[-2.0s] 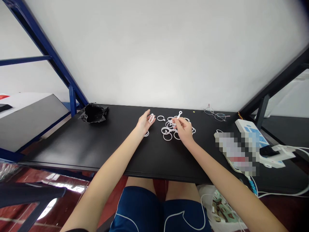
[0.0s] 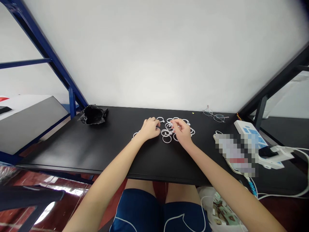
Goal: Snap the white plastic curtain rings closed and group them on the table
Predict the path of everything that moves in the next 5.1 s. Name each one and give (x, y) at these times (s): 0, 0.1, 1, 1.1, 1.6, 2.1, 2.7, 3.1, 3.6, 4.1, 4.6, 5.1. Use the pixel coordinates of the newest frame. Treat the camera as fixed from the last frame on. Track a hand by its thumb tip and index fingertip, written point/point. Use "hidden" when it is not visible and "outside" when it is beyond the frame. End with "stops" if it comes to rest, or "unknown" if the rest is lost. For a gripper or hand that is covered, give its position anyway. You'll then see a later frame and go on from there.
bunch of white curtain rings: (176, 125) (176, 125) (173, 125) (174, 125) (172, 125) (172, 125) (172, 125) (180, 124) (181, 123) (180, 126) (168, 132) (169, 133)
white plastic curtain ring: hidden hidden hidden hidden hidden hidden hidden hidden (154, 127) (152, 124) (160, 126) (160, 128)
left hand: (156, 128)/(160, 128) (157, 128)/(160, 129) (167, 123)/(167, 121) (168, 123)/(168, 121) (173, 128)/(170, 135) (172, 130)/(173, 133) (173, 130)/(173, 134) (147, 120)/(148, 118) (149, 122)/(149, 121) (149, 124)/(152, 122) (158, 123)/(164, 122) (163, 123)/(165, 124)
right hand: (173, 122)/(170, 123) (173, 122)/(170, 123) (169, 124)/(170, 122) (170, 124)/(169, 123) (174, 122)/(174, 123) (174, 122)/(174, 123) (173, 121)/(173, 123) (177, 121)/(176, 120) (178, 122)/(176, 121) (175, 122)/(172, 122) (162, 132)/(161, 129) (163, 131)/(164, 134)

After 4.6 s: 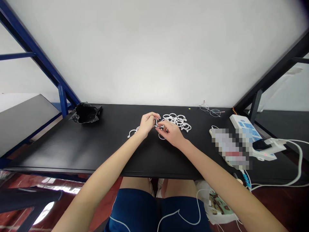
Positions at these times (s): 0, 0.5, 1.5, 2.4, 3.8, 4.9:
bunch of white curtain rings: (163, 128) (164, 130) (165, 129) (171, 124) (167, 124) (168, 128)
white plastic curtain ring: hidden hidden hidden (144, 125) (157, 122) (158, 123)
left hand: (153, 119)/(159, 118) (158, 119)/(161, 120) (157, 112)/(159, 121) (143, 123)/(145, 124) (158, 116)/(158, 118) (160, 116)/(162, 120)
right hand: (157, 129)/(156, 125) (159, 128)/(160, 131) (159, 126)/(158, 128) (167, 121)/(166, 123) (163, 124)/(161, 118) (161, 125)/(161, 128)

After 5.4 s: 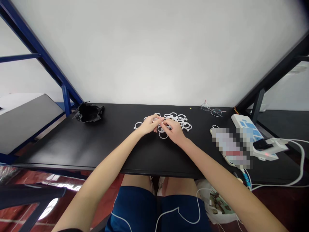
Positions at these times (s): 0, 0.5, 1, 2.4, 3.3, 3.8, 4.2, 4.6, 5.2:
bunch of white curtain rings: (168, 127) (171, 123) (171, 123) (171, 123) (173, 120) (173, 122) (168, 124) stops
white plastic curtain ring: hidden hidden (149, 118) (162, 121) hidden hidden hidden hidden hidden
white plastic curtain ring: hidden hidden hidden hidden (139, 125) (148, 122) (156, 121) (157, 121) (159, 123)
left hand: (164, 119)/(161, 122) (149, 118)/(150, 117) (148, 121)/(148, 121) (162, 121)/(158, 120) (141, 120)/(145, 116) (149, 119)/(150, 117) (158, 118)/(157, 117) (158, 116)/(158, 118) (161, 113)/(163, 118)
right hand: (162, 123)/(162, 128) (166, 121)/(167, 123) (167, 120)/(166, 122) (166, 119)/(164, 120) (169, 116)/(168, 116) (167, 118)/(166, 118) (160, 126)/(162, 118) (162, 124)/(160, 120) (162, 122)/(161, 123)

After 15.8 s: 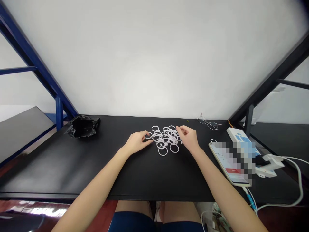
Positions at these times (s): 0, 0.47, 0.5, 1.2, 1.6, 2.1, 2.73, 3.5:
bunch of white curtain rings: (179, 134) (168, 139) (167, 139) (168, 136) (171, 137) (169, 138) (162, 141) (160, 146)
small stack of white curtain rings: (148, 136) (146, 133) (146, 133) (155, 137) (154, 134) (154, 135) (155, 136) (156, 143)
left hand: (152, 139)/(148, 138) (147, 135)/(144, 139) (147, 135)/(144, 139) (155, 141)/(156, 142) (153, 135)/(155, 137) (155, 137)/(154, 138) (157, 139)/(161, 140) (160, 147)/(162, 150)
right hand: (177, 127)/(179, 134) (164, 137)/(161, 134) (163, 137)/(159, 134) (163, 133)/(161, 133) (165, 133)/(163, 132) (163, 135)/(162, 134) (163, 140)/(159, 135) (162, 146)/(158, 147)

